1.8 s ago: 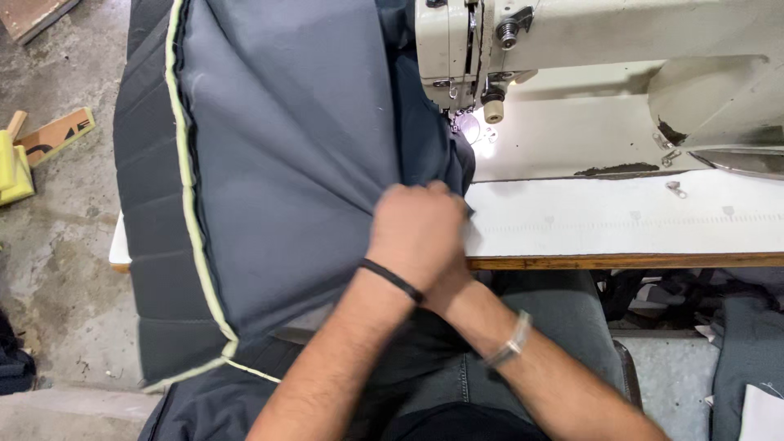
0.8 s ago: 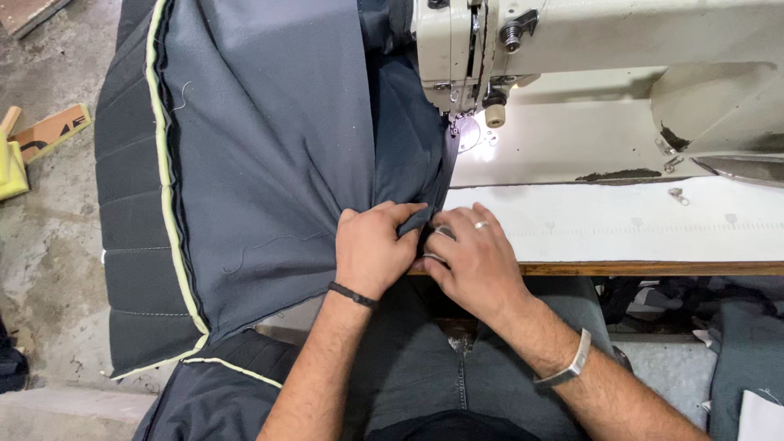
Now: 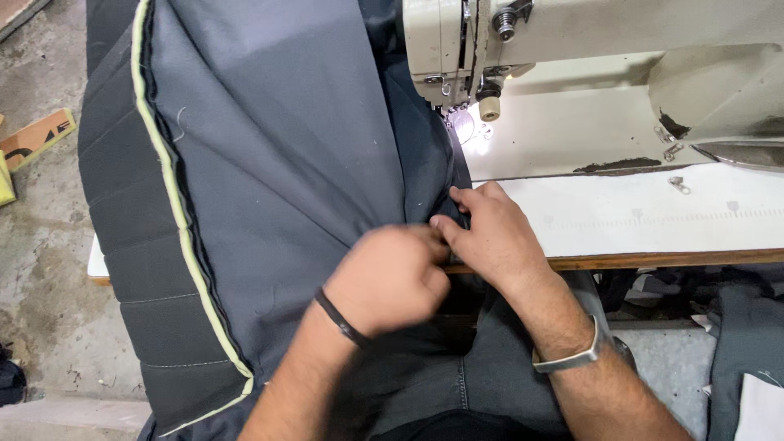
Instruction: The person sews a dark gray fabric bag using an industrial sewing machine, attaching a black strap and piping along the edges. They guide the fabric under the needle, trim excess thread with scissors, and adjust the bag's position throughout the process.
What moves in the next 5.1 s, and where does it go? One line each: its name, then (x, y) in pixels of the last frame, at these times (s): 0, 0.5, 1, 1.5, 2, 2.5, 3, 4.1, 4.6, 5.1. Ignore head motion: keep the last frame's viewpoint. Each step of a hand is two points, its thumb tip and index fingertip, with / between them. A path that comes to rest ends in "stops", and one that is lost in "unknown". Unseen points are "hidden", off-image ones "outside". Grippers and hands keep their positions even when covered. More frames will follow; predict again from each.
dark gray quilted fabric bag with pale yellow edging: (257, 190) (251, 188) (252, 191) (254, 195) (251, 183) (238, 168) (237, 150) (248, 166) (233, 158) (247, 158)
left hand: (436, 275)/(444, 265) (420, 214)/(417, 185) (445, 224)/(434, 207) (442, 239)/(443, 197) (431, 231)/(443, 200) (439, 191)/(448, 164) (434, 149)/(424, 114) (444, 211)/(451, 194) (420, 187)/(439, 160) (432, 194)/(443, 140)
right hand: (442, 223)/(457, 191) (449, 226)/(465, 187) (485, 205)/(484, 193) (448, 247)/(452, 213) (451, 250)/(459, 209) (463, 206)/(463, 174) (458, 169)/(449, 145) (460, 175)/(449, 164) (471, 172)/(457, 163) (463, 189)/(461, 169)

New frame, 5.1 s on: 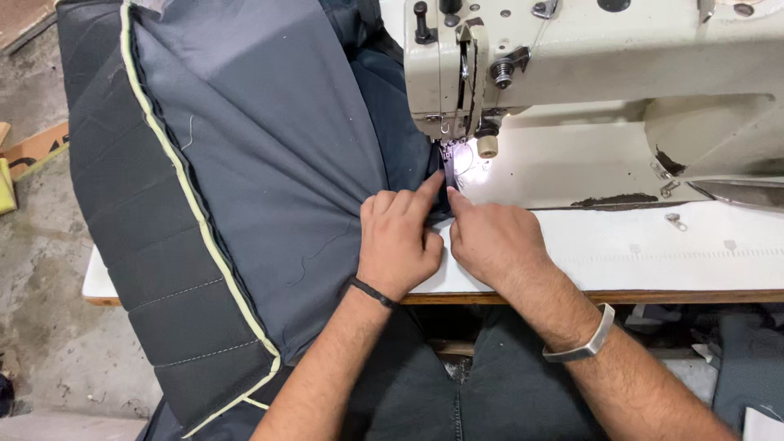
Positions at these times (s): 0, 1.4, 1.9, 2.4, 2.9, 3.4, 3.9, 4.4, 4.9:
dark gray quilted fabric bag with pale yellow edging: (243, 190) (233, 182) (232, 178) (241, 173) (214, 176) (226, 204) (209, 195) (188, 141) (70, 272)
left hand: (427, 227)/(439, 175) (428, 203)/(437, 170) (424, 197)/(440, 168) (428, 198)/(441, 166) (350, 209)/(333, 155) (331, 332)/(307, 287) (166, 267)/(128, 248) (218, 287)/(219, 288) (316, 219)/(268, 158)
right hand: (459, 222)/(457, 201) (478, 219)/(471, 193) (694, 213)/(709, 183) (695, 224)/(715, 195) (526, 280)/(525, 223) (286, 141)/(333, 49) (352, 139)/(337, 117) (249, 157)/(264, 72) (283, 359)/(246, 362)

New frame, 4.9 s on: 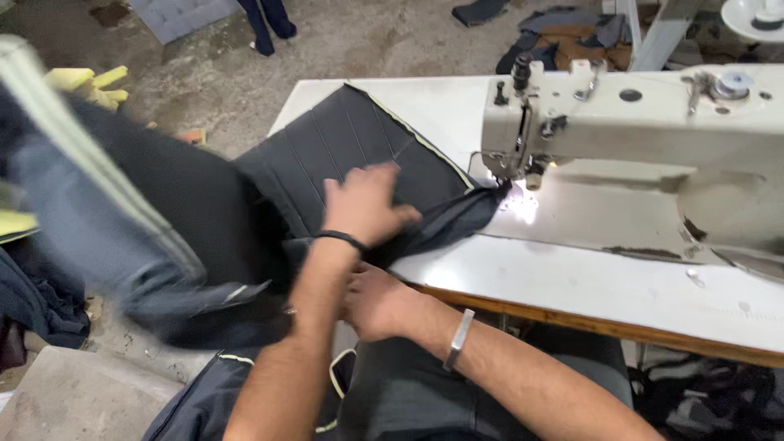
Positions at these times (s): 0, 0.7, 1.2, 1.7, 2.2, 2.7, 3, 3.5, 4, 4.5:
dark gray quilted fabric bag with pale yellow edging: (251, 202) (349, 213) (347, 219) (344, 217) (344, 229) (330, 227) (330, 218) (335, 219) (347, 228) (345, 227)
left hand: (413, 217)/(393, 165) (486, 240)/(472, 211) (477, 216)/(493, 206) (494, 209)/(488, 209) (488, 227)/(487, 228) (496, 220)/(495, 222) (498, 216)/(497, 215) (476, 204)/(494, 206) (488, 243)/(488, 237) (496, 226)/(508, 223)
right hand: (353, 318)/(324, 312) (437, 322)/(440, 296) (443, 317)/(446, 268) (442, 315)/(448, 278) (464, 330)/(460, 317) (525, 212)/(535, 223) (543, 191)/(568, 182) (445, 295)/(459, 251) (487, 297)/(484, 289) (478, 303)/(477, 283)

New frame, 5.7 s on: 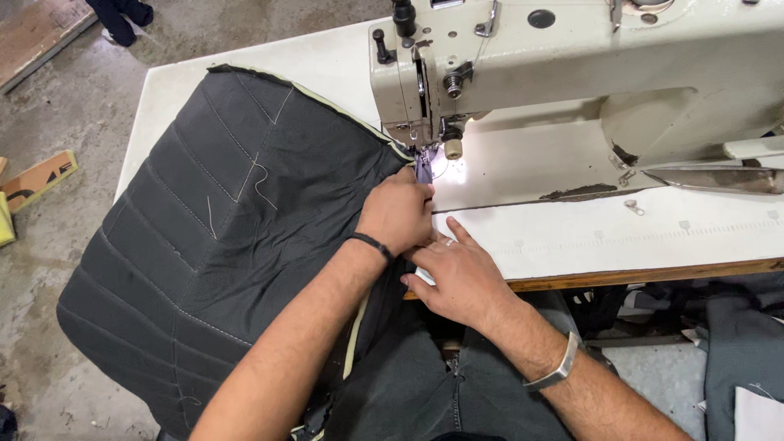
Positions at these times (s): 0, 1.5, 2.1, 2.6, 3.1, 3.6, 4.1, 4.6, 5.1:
dark gray quilted fabric bag with pale yellow edging: (235, 239) (238, 235) (244, 239) (241, 256) (227, 265) (229, 253) (222, 271) (192, 295) (143, 377)
left hand: (428, 203)/(430, 193) (413, 216)/(421, 203) (417, 205)/(426, 186) (396, 287)/(388, 237) (384, 303)/(384, 262) (344, 323)/(350, 283) outside/(245, 420) outside outside
right hand: (407, 280)/(413, 260) (400, 298)/(402, 268) (421, 255)/(430, 252) (413, 265)/(409, 242) (400, 316)/(396, 299) (346, 336)/(339, 318) (279, 377)/(269, 372) outside outside

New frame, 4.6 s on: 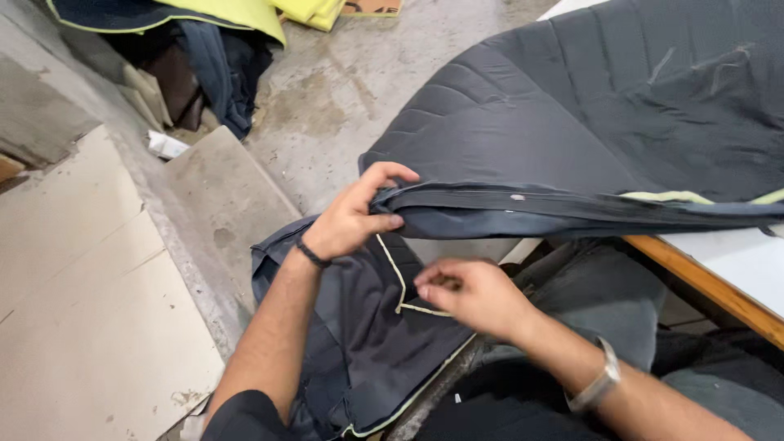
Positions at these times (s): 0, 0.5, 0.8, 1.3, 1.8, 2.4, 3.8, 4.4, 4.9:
dark gray quilted fabric bag with pale yellow edging: (588, 129) (578, 148) (574, 158) (577, 153) (571, 154) (562, 156) (582, 103) (565, 108) (576, 172)
left hand: (396, 227)/(412, 182) (428, 238)/(404, 195) (439, 253)/(417, 215) (422, 257)/(423, 210) (438, 253)/(435, 221) (392, 211)/(396, 200) (302, 198)/(313, 197) (296, 224)/(291, 218) (633, 302)/(635, 279)
right hand: (429, 293)/(422, 278) (469, 268)/(473, 253) (481, 228)/(473, 209) (444, 248)/(450, 243) (470, 207)/(454, 218) (418, 237)/(412, 222) (688, 219)/(734, 204) (698, 212)/(707, 199) (692, 306)/(692, 300)

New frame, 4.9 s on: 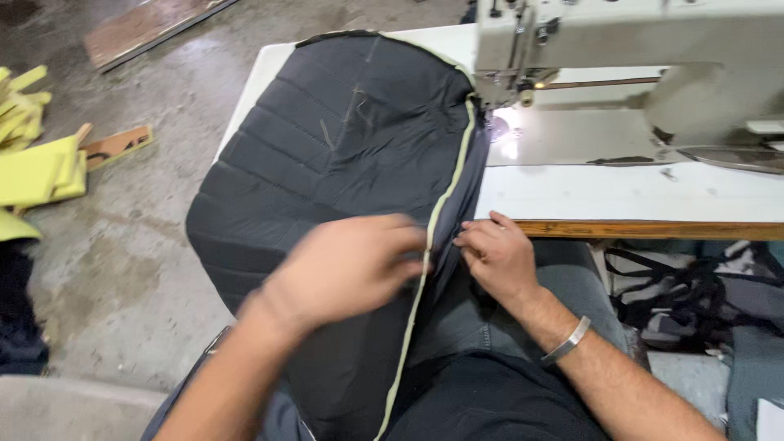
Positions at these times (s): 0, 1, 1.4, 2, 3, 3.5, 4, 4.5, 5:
dark gray quilted fabric bag with pale yellow edging: (341, 202) (349, 175) (348, 168) (353, 158) (345, 150) (346, 155) (356, 159) (363, 171) (356, 180)
left hand: (406, 276)/(403, 257) (468, 179)/(480, 164) (474, 183)/(479, 164) (480, 158)/(479, 141) (472, 101)/(468, 101) (473, 97)/(471, 86) (463, 313)/(464, 290) (379, 263)/(386, 249) (379, 341)/(374, 301)
right hand: (465, 245)/(462, 242) (474, 255)/(472, 255) (475, 254)/(471, 252) (482, 225)/(480, 223) (487, 168)/(486, 169) (479, 204)/(480, 174) (447, 296)/(449, 278) (398, 341)/(392, 305) (399, 308)/(393, 297)

